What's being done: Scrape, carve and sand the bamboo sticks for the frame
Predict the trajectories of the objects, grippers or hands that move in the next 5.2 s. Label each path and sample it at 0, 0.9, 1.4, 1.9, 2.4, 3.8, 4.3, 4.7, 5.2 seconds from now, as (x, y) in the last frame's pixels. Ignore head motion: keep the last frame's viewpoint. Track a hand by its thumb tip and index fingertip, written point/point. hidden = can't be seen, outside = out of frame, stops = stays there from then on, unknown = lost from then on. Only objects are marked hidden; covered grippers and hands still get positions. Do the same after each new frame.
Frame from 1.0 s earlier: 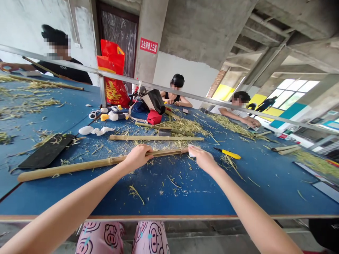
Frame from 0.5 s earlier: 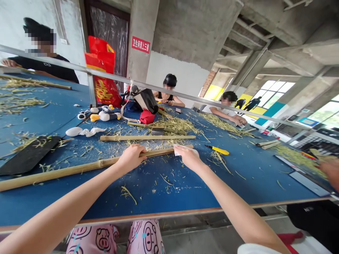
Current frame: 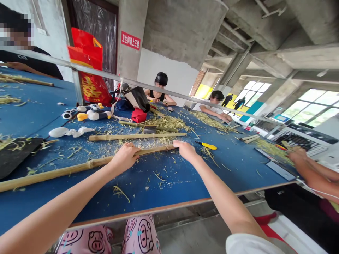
long bamboo stick: (95, 163) (95, 164) (98, 163) (98, 171) (94, 165) (91, 163) stops
white piece of sandpaper: (177, 144) (182, 143) (171, 149) (171, 140) (178, 138) (179, 136) (171, 142) (166, 144) (159, 148)
left hand: (138, 156)/(140, 153) (141, 156)/(144, 152) (140, 156)/(141, 152) (141, 153)/(142, 150) (138, 154)/(142, 150) (133, 150)/(139, 146) (140, 151)/(141, 148) (141, 152)/(140, 150) (138, 153)/(139, 151)
right hand: (181, 149)/(170, 145) (183, 150)/(173, 146) (179, 152)/(167, 146) (175, 143)/(164, 140) (178, 143)/(168, 141) (183, 139)/(175, 134) (175, 146)/(165, 144) (166, 149)/(155, 146) (156, 153)/(147, 150)

